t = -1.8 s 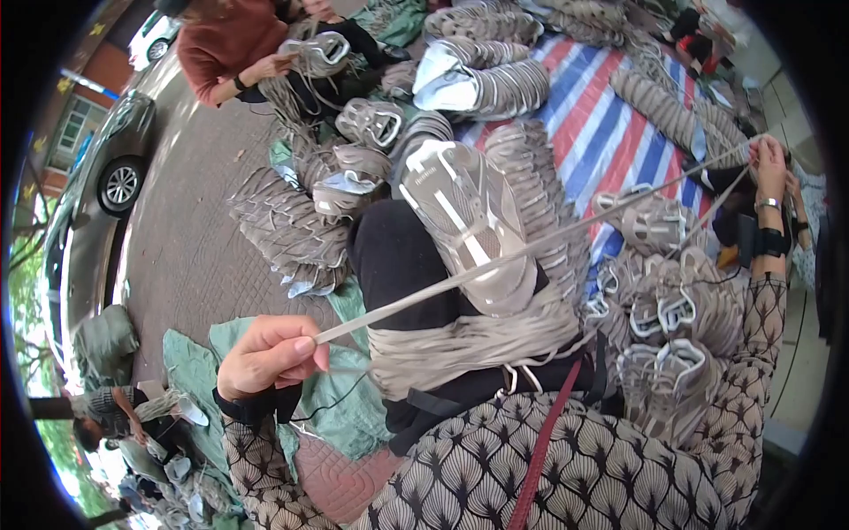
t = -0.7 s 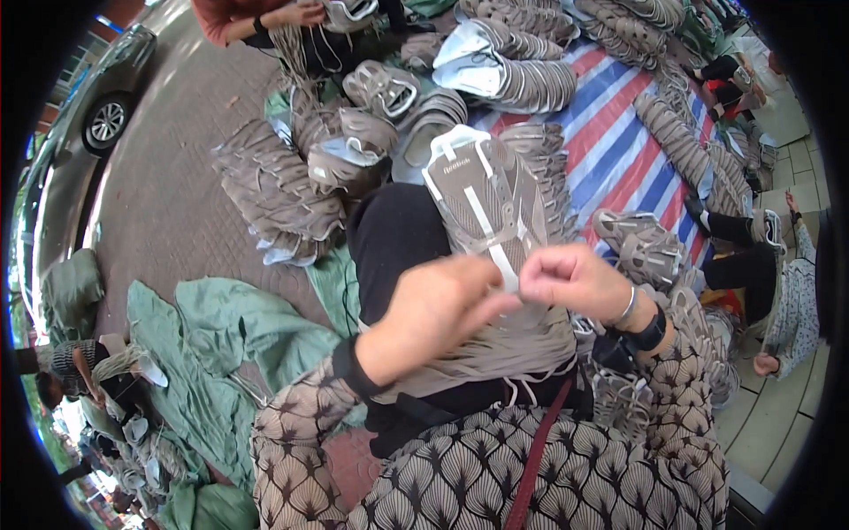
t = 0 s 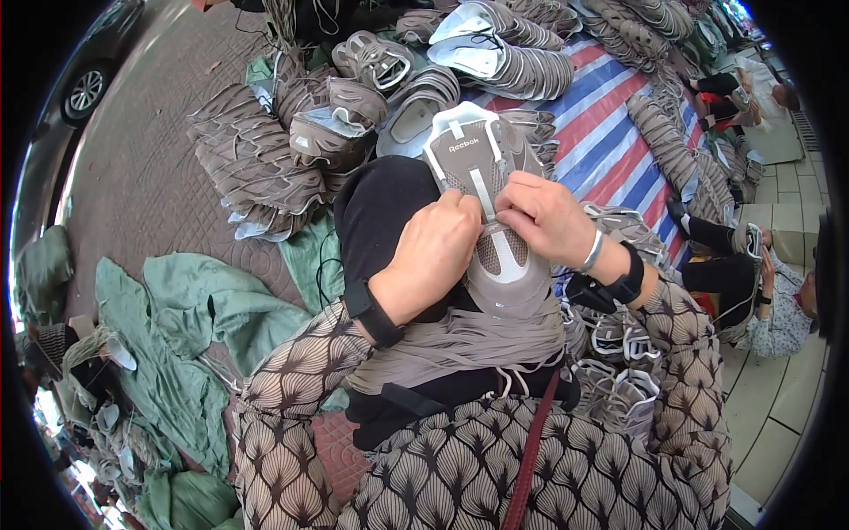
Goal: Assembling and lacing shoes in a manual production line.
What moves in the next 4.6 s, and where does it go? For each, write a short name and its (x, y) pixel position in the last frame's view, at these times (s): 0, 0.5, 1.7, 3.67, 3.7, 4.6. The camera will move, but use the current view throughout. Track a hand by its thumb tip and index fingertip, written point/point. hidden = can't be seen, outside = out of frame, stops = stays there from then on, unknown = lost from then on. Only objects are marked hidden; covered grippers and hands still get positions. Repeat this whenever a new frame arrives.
left hand: (475, 231)/(467, 223) (479, 233)/(469, 222) (359, 210)/(356, 210) (455, 237)/(447, 238) stops
right hand: (505, 220)/(506, 211) (504, 228)/(504, 223) (661, 197)/(656, 185) (536, 211)/(538, 210) stops

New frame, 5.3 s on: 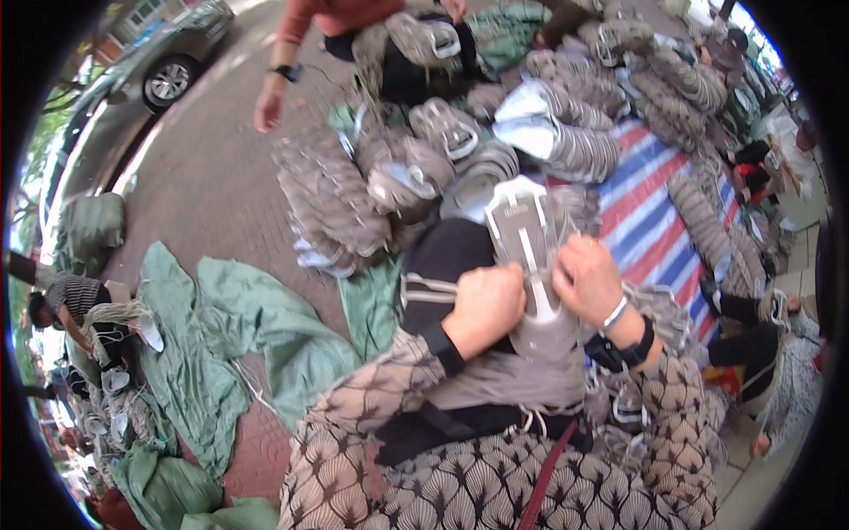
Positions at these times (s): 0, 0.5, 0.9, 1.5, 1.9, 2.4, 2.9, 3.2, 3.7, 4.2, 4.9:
left hand: (515, 287)/(508, 289) (507, 295)/(512, 270) (513, 303)/(504, 287) (512, 285)/(502, 291) (505, 239)/(509, 247) (520, 254)/(522, 266) (525, 261)/(525, 272) (524, 260)/(526, 271) (495, 175)/(502, 177) (493, 194)/(499, 190) outside
right hand: (560, 272)/(566, 273) (550, 274)/(542, 249) (556, 299)/(549, 271) (547, 296)/(543, 273) (557, 280)/(556, 266) (569, 275)/(568, 267) (570, 276)/(575, 272) (560, 280)/(563, 280) (513, 164)/(504, 168) (509, 199)/(501, 213) (517, 132)/(504, 150)

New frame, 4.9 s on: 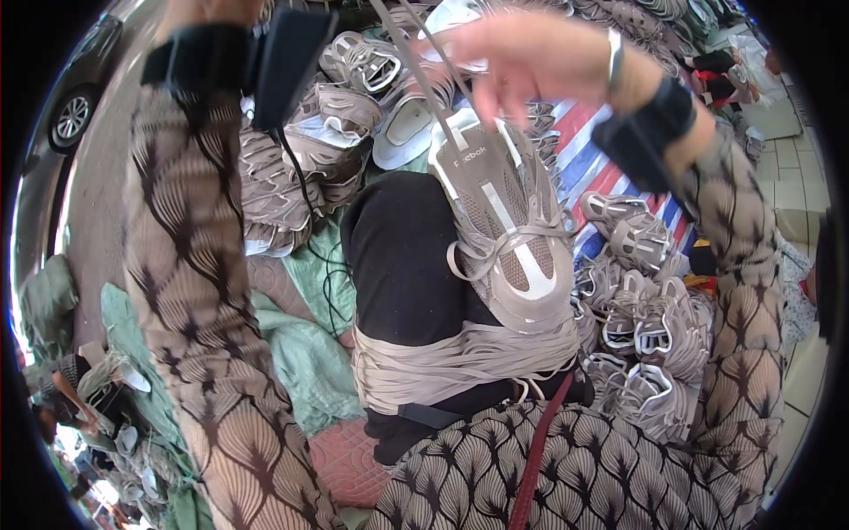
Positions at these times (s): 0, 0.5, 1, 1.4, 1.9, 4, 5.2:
flat grey shoelace: (501, 236) (506, 226) (507, 225) (513, 215) (502, 212) (514, 219) (505, 226)
right hand: (447, 49)/(431, 76) outside (460, 86)/(461, 113) (458, 85)/(460, 115) outside (638, 183)/(624, 185) (546, 200)/(554, 201)

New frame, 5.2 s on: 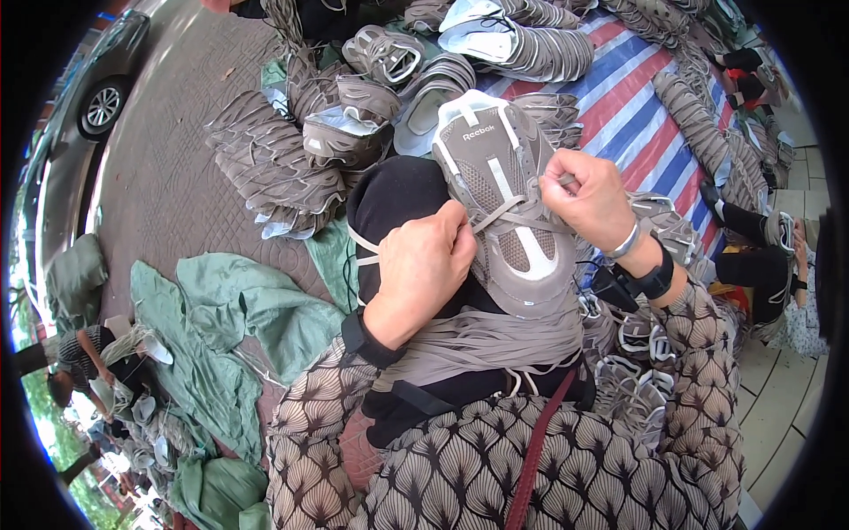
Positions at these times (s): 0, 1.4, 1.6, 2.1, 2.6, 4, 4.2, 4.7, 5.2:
flat grey shoelace: (504, 211) (504, 213) (497, 206) (501, 209) (500, 203) (494, 203) (491, 205) (506, 196) (517, 189)
left hand: (465, 229)/(455, 232) (472, 213)/(462, 213) (464, 180)/(459, 183) (441, 21)/(432, 26) unknown
right hand: (548, 186)/(557, 187) (535, 197)/(535, 189) (519, 179)/(520, 170) (435, 18)/(434, 34) (450, 54)/(438, 72) outside/(405, 16) outside/(388, 18) outside (604, 42)/(590, 56)

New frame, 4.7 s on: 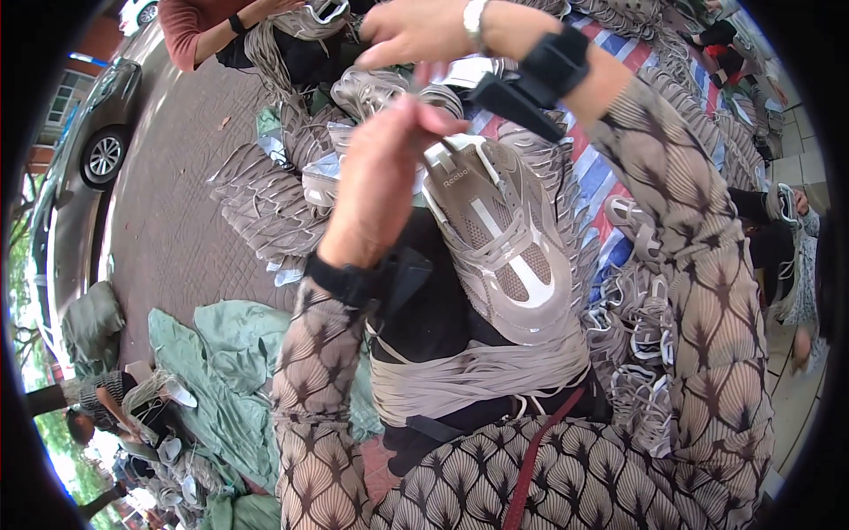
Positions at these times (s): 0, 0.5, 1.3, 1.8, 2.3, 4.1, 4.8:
left hand: (399, 101)/(438, 134) (390, 220)/(358, 230) (207, 389)/(208, 381) (448, 255)/(442, 232) (439, 258)/(446, 256) (463, 214)/(456, 221) outside/(359, 3)
right hand: (369, 36)/(393, 34) (565, 75)/(554, 93) (777, 175)/(774, 165) (551, 188)/(549, 201) (536, 202)/(542, 205) (473, 148)/(479, 143) outside/(395, 14)

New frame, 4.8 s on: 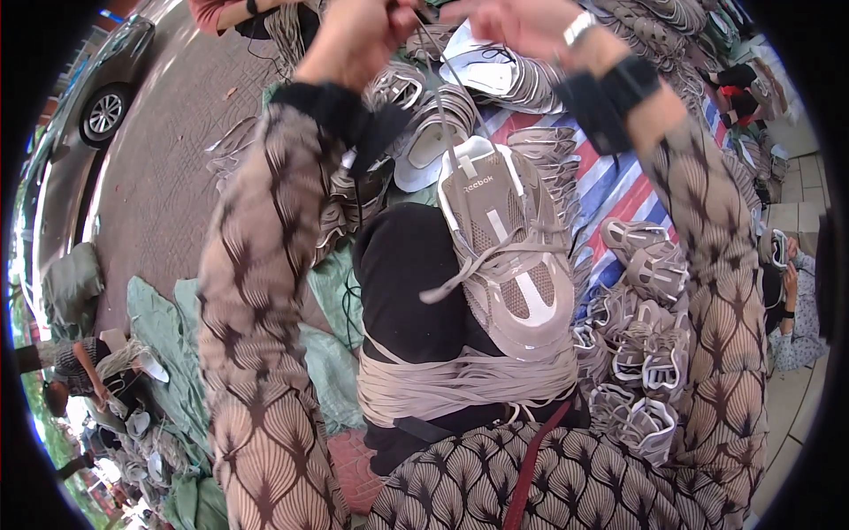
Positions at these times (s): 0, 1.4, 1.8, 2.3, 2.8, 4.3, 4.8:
flat grey shoelace: (499, 252) (510, 239) (513, 248) (504, 247) (517, 251) (514, 237) (510, 241)
left hand: outside (522, 262)/(540, 231) (495, 198)/(493, 184) (455, 76)/(489, 113) (214, 112)/(250, 108) (462, 248)/(451, 249) (451, 253)/(451, 253)
right hand: outside/(450, 5) (415, 18)/(436, 41) (438, 25)/(435, 25) (470, 6)/outside (705, 82)/(713, 107) (552, 211)/(557, 218) (555, 217)/(562, 220)

